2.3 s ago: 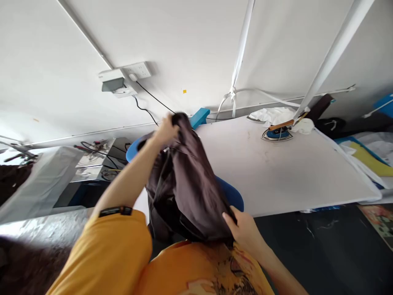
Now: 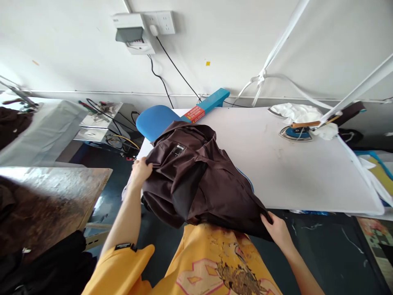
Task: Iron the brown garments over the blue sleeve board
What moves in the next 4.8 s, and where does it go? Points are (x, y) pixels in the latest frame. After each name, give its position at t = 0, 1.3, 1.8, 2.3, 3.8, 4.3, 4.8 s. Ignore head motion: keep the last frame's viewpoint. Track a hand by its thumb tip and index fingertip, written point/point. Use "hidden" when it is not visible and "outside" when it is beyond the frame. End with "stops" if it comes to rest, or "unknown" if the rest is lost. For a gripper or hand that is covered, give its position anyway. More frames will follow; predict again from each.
dark brown garment: (196, 180) (200, 179) (197, 181) (199, 171) (197, 176) (190, 163) (190, 163)
left hand: (150, 162)/(147, 157) (176, 148)/(170, 137) (174, 134)/(176, 132) unknown
right hand: (261, 214)/(262, 219) (236, 173)/(238, 178) (231, 180)/(231, 185) (239, 172)/(239, 179) (212, 176)/(208, 166) (241, 187)/(235, 181) (213, 238)/(203, 260)

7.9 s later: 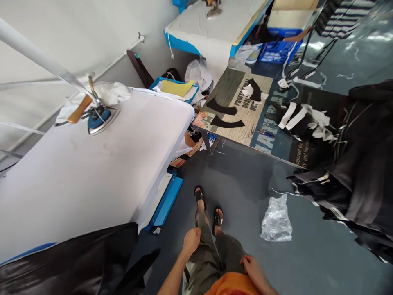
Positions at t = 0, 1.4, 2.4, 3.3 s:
left hand: (197, 235)/(201, 242) (157, 255)/(162, 255) (166, 242)/(180, 228) (186, 193)/(191, 192)
right hand: (240, 256)/(240, 264) (213, 256)/(206, 250) (209, 212)/(201, 208) (203, 201)/(202, 191)

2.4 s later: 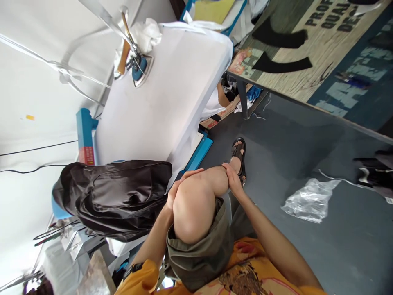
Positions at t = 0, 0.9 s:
left hand: (184, 178)/(197, 172) (208, 148)/(213, 148)
right hand: (228, 169)/(221, 164) (222, 157)/(223, 149)

